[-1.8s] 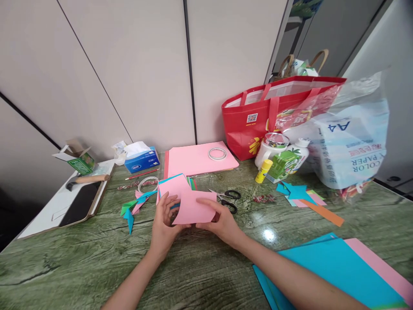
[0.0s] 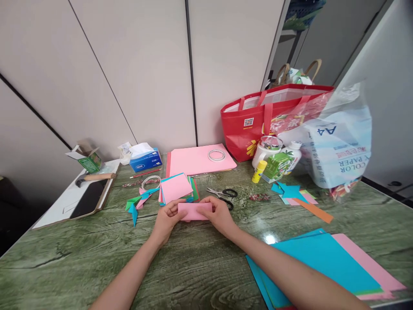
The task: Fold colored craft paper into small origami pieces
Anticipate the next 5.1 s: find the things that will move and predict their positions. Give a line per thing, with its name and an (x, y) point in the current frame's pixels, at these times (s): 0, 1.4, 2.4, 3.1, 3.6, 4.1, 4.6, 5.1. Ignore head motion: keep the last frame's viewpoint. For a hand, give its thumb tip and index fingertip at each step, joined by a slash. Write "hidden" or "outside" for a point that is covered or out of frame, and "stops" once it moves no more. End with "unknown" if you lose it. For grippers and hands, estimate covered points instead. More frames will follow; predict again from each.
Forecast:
left hand: (188, 213)/(186, 202) (186, 208)/(189, 206) (185, 209)/(188, 206) (185, 209)/(187, 207) (185, 208)/(186, 206) (186, 209)/(187, 206) (190, 215)/(191, 209) (189, 215)/(192, 211)

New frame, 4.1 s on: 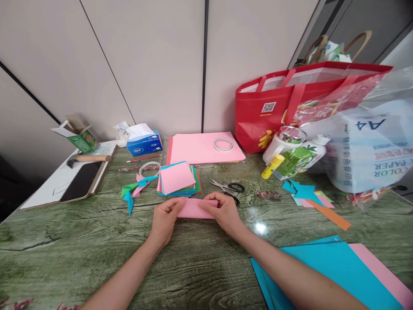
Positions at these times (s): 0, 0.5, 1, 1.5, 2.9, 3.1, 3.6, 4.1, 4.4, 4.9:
small pink paper square: (196, 208) (195, 214) (196, 214) (196, 207) (192, 203) (191, 204) (195, 199) (204, 193) (204, 192) (200, 193)
left hand: (186, 203)/(188, 200) (190, 210)/(192, 203) (189, 209)/(193, 205) (186, 206)/(189, 202) (182, 202)/(184, 197) (183, 203)/(184, 198) (182, 200)/(182, 193) (193, 195)/(193, 188) (191, 195)/(192, 188) (188, 196)/(187, 190)
right hand: (201, 204)/(204, 205) (200, 208)/(202, 209) (199, 209)/(201, 205) (197, 215)/(201, 195) (200, 208)/(205, 203) (202, 202)/(205, 201) (196, 214)/(193, 204) (199, 201)/(198, 206) (197, 206)/(193, 210) (189, 214)/(193, 212)

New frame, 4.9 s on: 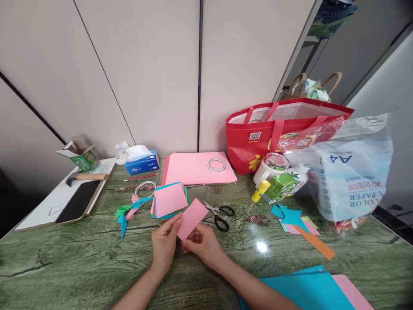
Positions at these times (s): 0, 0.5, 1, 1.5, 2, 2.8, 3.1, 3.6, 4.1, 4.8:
small pink paper square: (192, 219) (194, 221) (197, 221) (190, 221) (183, 224) (180, 222) (178, 221) (183, 225) (187, 220) (185, 223)
left hand: (181, 222)/(181, 215) (182, 223)/(183, 215) (187, 222)/(185, 209) (188, 233)/(187, 237) (176, 233)/(180, 225) (173, 227)/(180, 219) (174, 226)/(179, 217) (178, 232)/(181, 223) (177, 229)/(177, 219) (173, 220)/(182, 218)
right hand: (181, 241)/(185, 239) (183, 244)/(185, 238) (188, 234)/(189, 229) (188, 233)/(192, 228) (185, 235)/(190, 224) (184, 233)/(188, 227) (187, 231)/(189, 223) (185, 231)/(188, 222) (189, 226)/(194, 218) (198, 219)/(193, 217)

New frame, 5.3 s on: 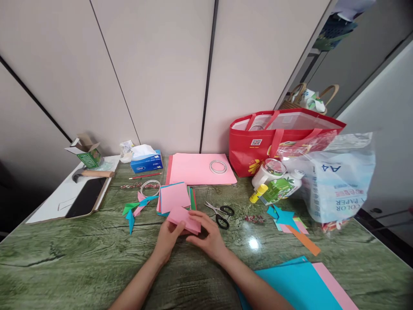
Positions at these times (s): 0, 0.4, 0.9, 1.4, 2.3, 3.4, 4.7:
small pink paper square: (185, 220) (184, 220) (185, 222) (188, 226) (191, 216) (189, 222) (190, 228)
left hand: (185, 221)/(185, 213) (186, 224)/(183, 215) (186, 225)/(184, 213) (180, 222)/(183, 217) (181, 228)/(184, 216) (184, 225)/(183, 217) (184, 225)/(186, 220)
right hand: (190, 238)/(189, 218) (188, 237)/(188, 217) (199, 221)/(194, 213) (203, 223)/(194, 221) (197, 228)/(194, 217) (197, 225)/(197, 212) (197, 225)/(195, 220)

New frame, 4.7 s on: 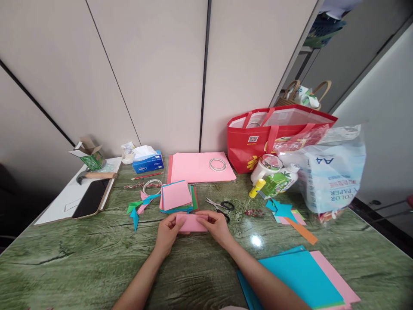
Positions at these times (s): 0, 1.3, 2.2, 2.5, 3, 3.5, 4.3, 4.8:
small pink paper square: (192, 223) (192, 223) (193, 223) (192, 224) (197, 233) (195, 224) stops
left hand: (186, 220)/(187, 215) (184, 218)/(187, 214) (184, 218)/(186, 215) (184, 217)/(186, 218) (189, 222)/(191, 225) (198, 228)/(198, 229) (197, 227)/(197, 231) (193, 224)/(194, 226)
right hand: (198, 219)/(196, 215) (198, 220)/(198, 215) (198, 219)/(199, 218) (198, 219)/(199, 219) (196, 224)/(197, 226) (199, 217)/(200, 221) stops

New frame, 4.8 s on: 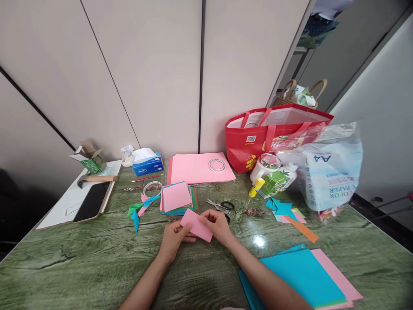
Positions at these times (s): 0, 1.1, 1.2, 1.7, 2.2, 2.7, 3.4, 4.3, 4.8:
small pink paper square: (196, 225) (197, 226) (197, 227) (197, 239) (191, 226) (190, 223) (185, 220) (189, 222) (186, 212)
left hand: (193, 225)/(194, 227) (188, 223)/(188, 227) (188, 223)/(188, 228) (192, 227)/(192, 232) (183, 220)/(184, 222) (181, 219)/(182, 220) (177, 216)/(177, 217) (181, 219)/(182, 220) (182, 222)/(182, 220)
right hand: (199, 218)/(201, 222) (198, 220)/(201, 223) (198, 219)/(201, 223) (194, 229)/(196, 232) (195, 232)/(196, 220) (193, 230)/(195, 221) (196, 224)/(197, 220) (194, 230)/(196, 218) (197, 222)/(201, 214)

